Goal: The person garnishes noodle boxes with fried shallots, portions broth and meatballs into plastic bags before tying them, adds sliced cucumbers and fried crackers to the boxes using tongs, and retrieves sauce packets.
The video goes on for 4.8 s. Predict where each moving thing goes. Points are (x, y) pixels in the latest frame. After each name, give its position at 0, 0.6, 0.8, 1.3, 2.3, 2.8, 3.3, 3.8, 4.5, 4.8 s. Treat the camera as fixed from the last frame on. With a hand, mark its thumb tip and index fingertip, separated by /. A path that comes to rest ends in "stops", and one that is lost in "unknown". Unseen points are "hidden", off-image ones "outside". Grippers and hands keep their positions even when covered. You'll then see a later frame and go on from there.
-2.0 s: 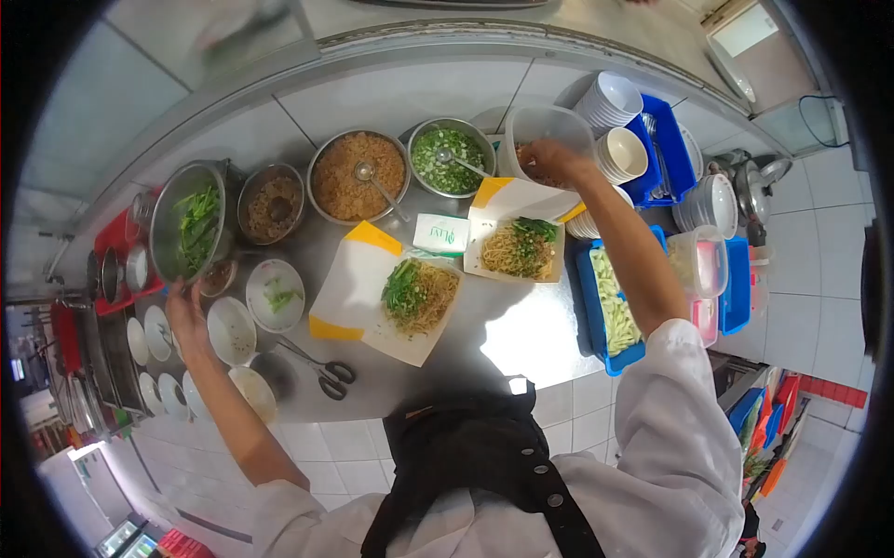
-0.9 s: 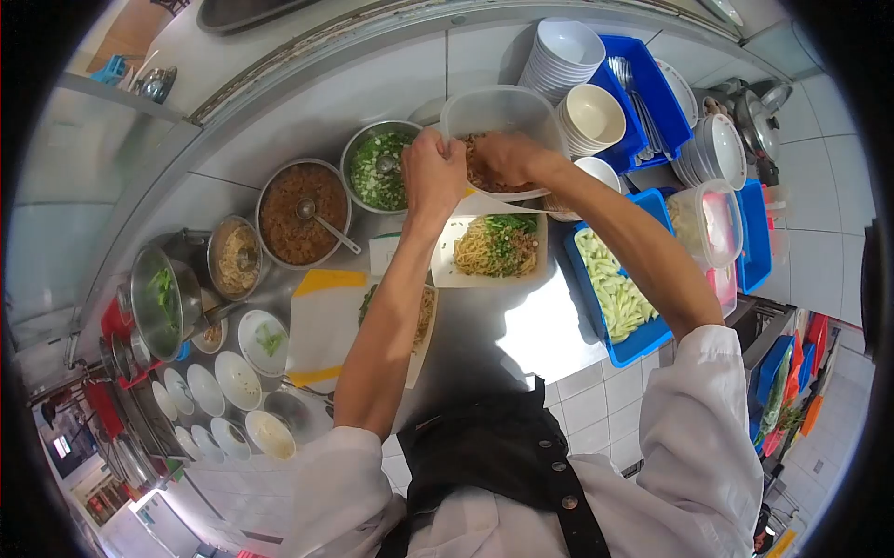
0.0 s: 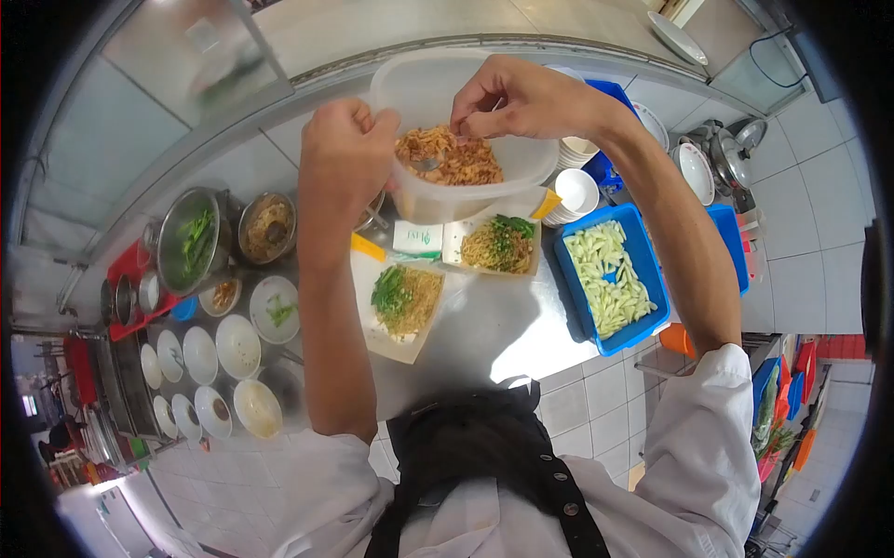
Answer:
translucent plastic tub of fried shallots: (465, 137) (397, 305) (404, 310) (390, 329) (347, 368) (467, 108) (519, 148) stops
small metal spoon: (444, 151) (526, 226) (501, 210) (417, 327) (378, 321) (459, 154) hidden hidden hidden hidden
domed steel pot lid with black knob: (732, 158) (732, 158) (732, 158) (732, 158) (732, 158) (732, 158) (732, 158) (732, 158) (729, 159) (749, 176)
left hand: (389, 118)/(369, 149) (344, 322)/(344, 340) (353, 326)/(350, 347) (350, 347)/(345, 367) (300, 391)/(305, 404) (410, 110)/(412, 123) (465, 116)/(463, 124) (459, 153)/(441, 152) (654, 238)/(649, 237) (729, 196)/(724, 189)
right hand: (460, 134)/(455, 137) (541, 249)/(533, 235) (526, 255)/(510, 239) (398, 340)/(390, 337) (387, 329)/(362, 307) (585, 289)/(583, 278) (548, 432)/(551, 428) (730, 306)/(726, 310) (739, 153)/(741, 145) (764, 187)/(765, 178)

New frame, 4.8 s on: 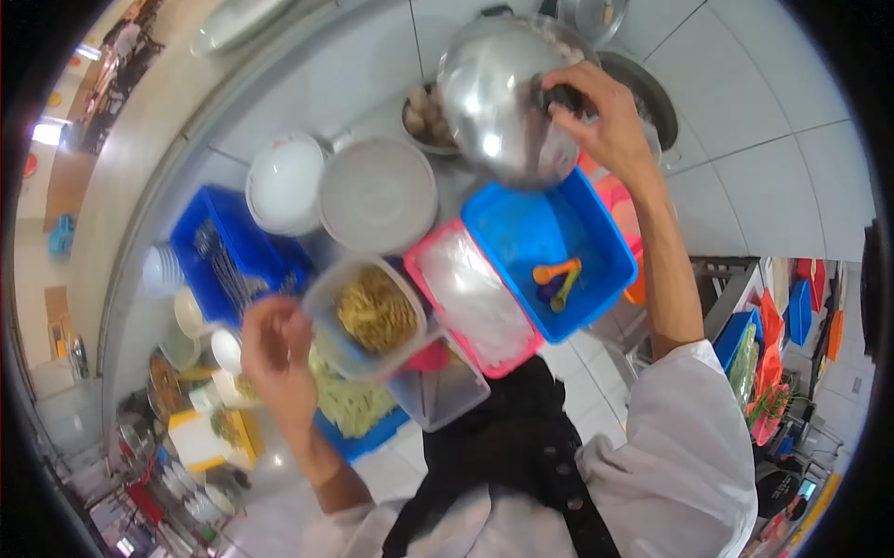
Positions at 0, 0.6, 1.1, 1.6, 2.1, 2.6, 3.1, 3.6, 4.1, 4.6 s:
domed steel pot lid with black knob: (511, 100) (515, 260) (355, 301) (304, 346) (443, 315) (460, 323) (458, 334) (456, 334) (466, 317) (454, 295)
metal tongs: hidden hidden hidden (639, 200) (611, 72) (610, 69) (642, 90) (651, 90) (478, 121) (552, 105)
left hand: (302, 316)/(289, 306) (494, 302)/(469, 278) (280, 439)/(265, 401) (276, 489)/(265, 453) (433, 437)/(415, 402) (466, 435)/(433, 412) (468, 443)/(433, 425) (454, 442)/(430, 418) (462, 424)/(421, 402) (437, 402)/(400, 380)
right hand: (556, 107)/(549, 81) (616, 268)/(618, 251) (432, 406)/(427, 402) (675, 215)/(668, 211) (626, 73)/(625, 64) (626, 72)/(625, 57) (663, 87)/(653, 69) (673, 87)/(667, 75) (486, 121)/(487, 114) (572, 107)/(570, 94)

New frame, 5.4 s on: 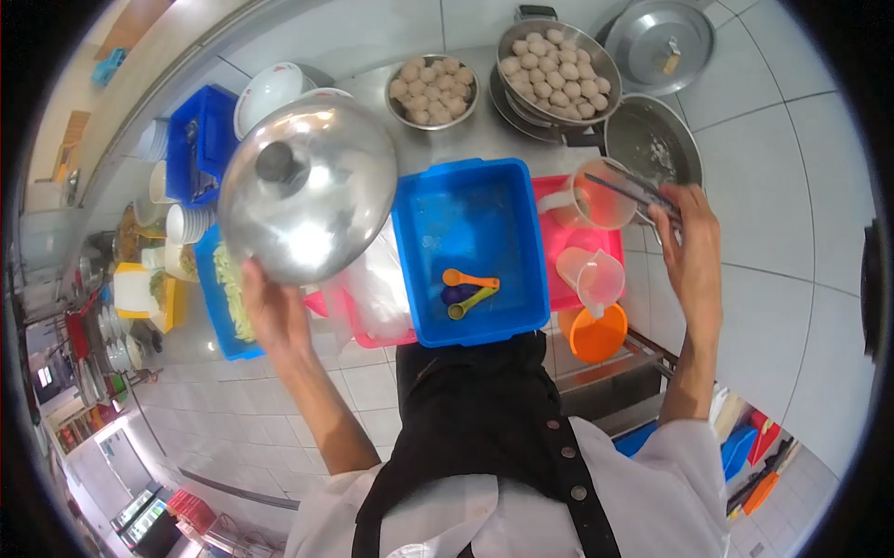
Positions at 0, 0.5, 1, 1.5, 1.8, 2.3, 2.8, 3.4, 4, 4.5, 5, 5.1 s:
domed steel pot lid with black knob: (307, 188) (514, 45) (566, 70) (557, 70) stops
metal tongs: (631, 191) (471, 277) (517, 278) (517, 278) (517, 278) (478, 265) (445, 232) (437, 213) (455, 229) (442, 238) stops
small clear plastic measuring cup: (592, 278) (592, 278) (592, 278) (662, 215) (665, 197) (672, 164) (632, 162) (664, 212) (658, 236) (589, 274) stops
small clear plastic bag: hidden hidden hidden hidden hidden hidden hidden hidden hidden hidden (352, 252) (372, 254)
left hand: (244, 265)/(253, 238) (451, 59)/(452, 46) (527, 68)/(522, 62) (539, 81)/(519, 101) (502, 243)/(486, 249) (497, 308)/(502, 301) (436, 261)/(436, 254) (443, 218)/(432, 209) (486, 260)/(486, 245) (318, 341)/(315, 338) (382, 335)/(371, 317) (394, 327)/(385, 308)
right hand: (657, 207)/(663, 191) (489, 291)/(494, 271) (590, 308)/(601, 303) (679, 223)/(684, 212) (650, 209)/(649, 197) (684, 154)/(683, 148) (650, 165)/(652, 161) (684, 206)/(684, 193) (690, 262)/(689, 254) (614, 300)/(624, 289) (369, 271)/(364, 267) (375, 229)/(370, 223)

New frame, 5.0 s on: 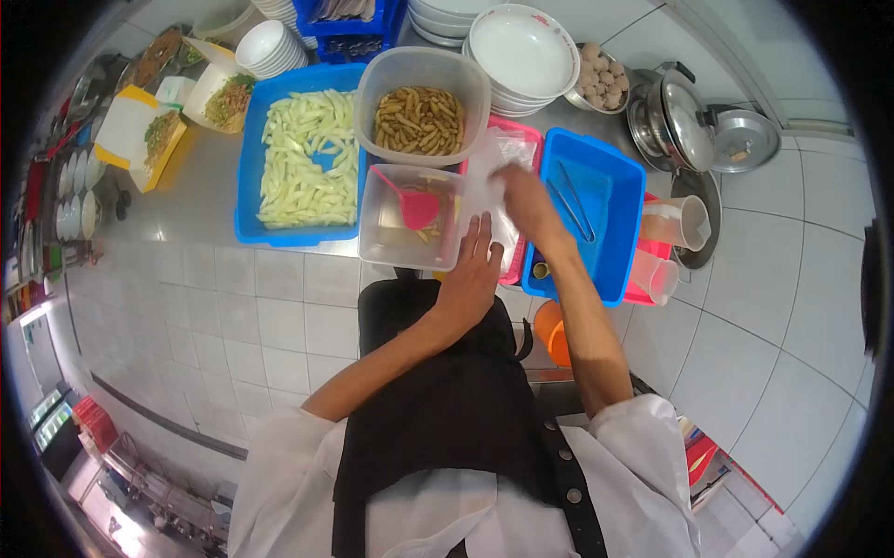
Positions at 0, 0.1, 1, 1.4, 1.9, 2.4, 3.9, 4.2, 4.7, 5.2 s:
small clear plastic bag: (483, 170) (491, 182) (553, 220) (562, 205) (609, 272) (587, 264) (574, 259) (579, 285) (569, 241) (574, 261)
left hand: (492, 266)/(492, 242) (492, 263)/(491, 240) (518, 217)/(515, 239) (515, 218)/(509, 241) (558, 275)/(558, 273) (554, 260)/(534, 259) (573, 255)/(578, 269) (576, 275)/(573, 283) (560, 252)/(553, 241) (568, 253)/(570, 250)
right hand: (495, 196)/(486, 190) (511, 160)/(503, 152) (627, 176)/(599, 193) (590, 201)/(589, 204) (669, 242)/(626, 226) (619, 264)/(611, 267) (583, 279)/(571, 290) (602, 275)/(599, 276) (584, 271)/(578, 265) (583, 276)/(580, 269)

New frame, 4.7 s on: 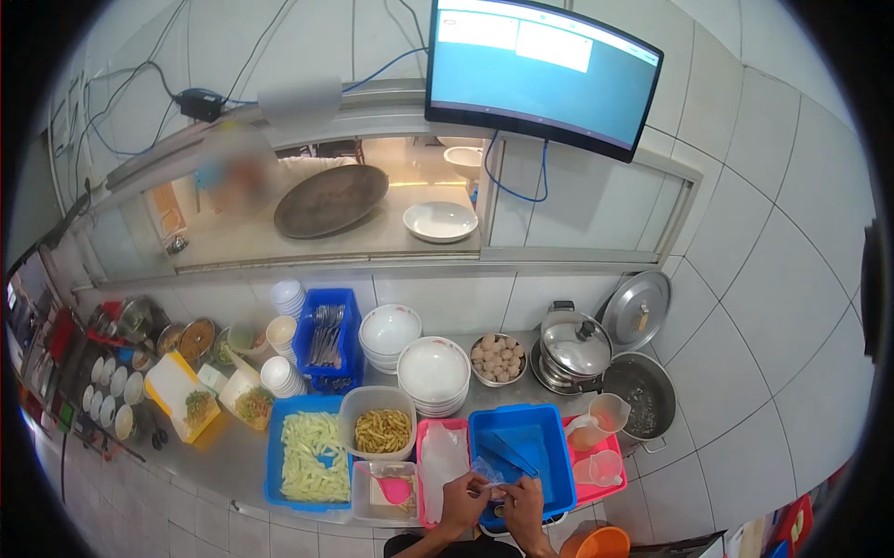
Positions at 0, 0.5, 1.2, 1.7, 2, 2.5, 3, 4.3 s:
small clear plastic measuring cup: (599, 469) (599, 469) (600, 468) (593, 490) (581, 500) (584, 498) (584, 495) (638, 412)
small clear plastic bag: (492, 478) (504, 490) (536, 488) (553, 483) (553, 483) (552, 485) (555, 490) (527, 498)
left hand: (489, 488)/(484, 483) (496, 486)/(498, 484) (532, 486)/(524, 489) (552, 491)/(549, 486) (556, 493)/(553, 492) (559, 498)/(555, 497) (558, 498)/(555, 498) (525, 506)/(521, 506)
right hand: (509, 492)/(503, 490) (514, 496)/(510, 493) (609, 485)/(612, 475) (611, 504)/(616, 495) (595, 516)/(601, 507) (588, 511)/(596, 502) (584, 509)/(593, 500) (630, 409)/(630, 406)

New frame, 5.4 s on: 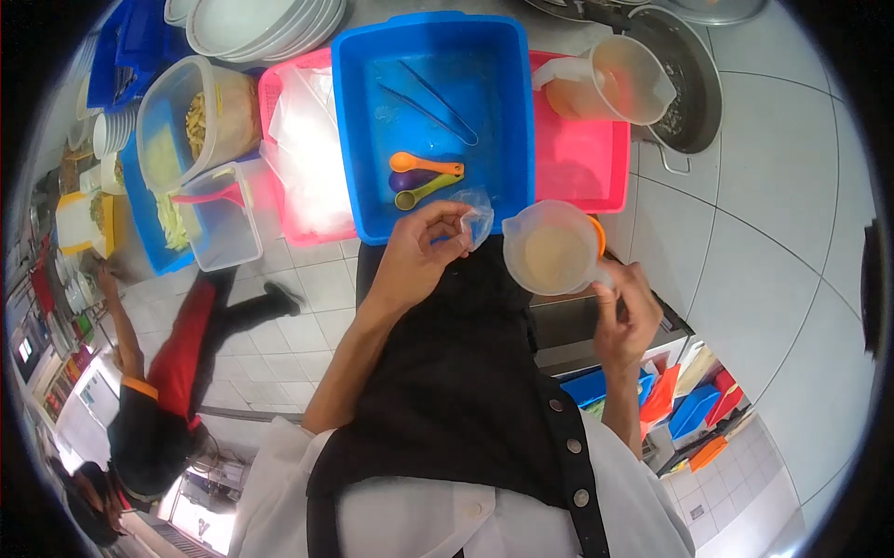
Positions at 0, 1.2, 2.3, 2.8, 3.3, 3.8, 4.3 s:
small clear plastic measuring cup: (552, 248) (531, 265) (531, 270) (526, 263) (606, 173) (592, 180) (592, 180)
small clear plastic bag: (472, 219) (467, 215) (465, 212) (458, 210) (472, 224) (453, 215) (451, 217)
left hand: (468, 237)/(472, 215) (470, 249)/(472, 227) (472, 256)/(474, 234) (475, 260)/(477, 234) (469, 229)/(473, 215) (466, 219)/(466, 214) (448, 238)/(444, 220)
right hand: (596, 281)/(601, 264) (549, 301)/(558, 283) (547, 309)/(556, 286) (556, 295)/(559, 276) (642, 219)/(638, 206) (548, 235)/(547, 214) (481, 234)/(484, 227)

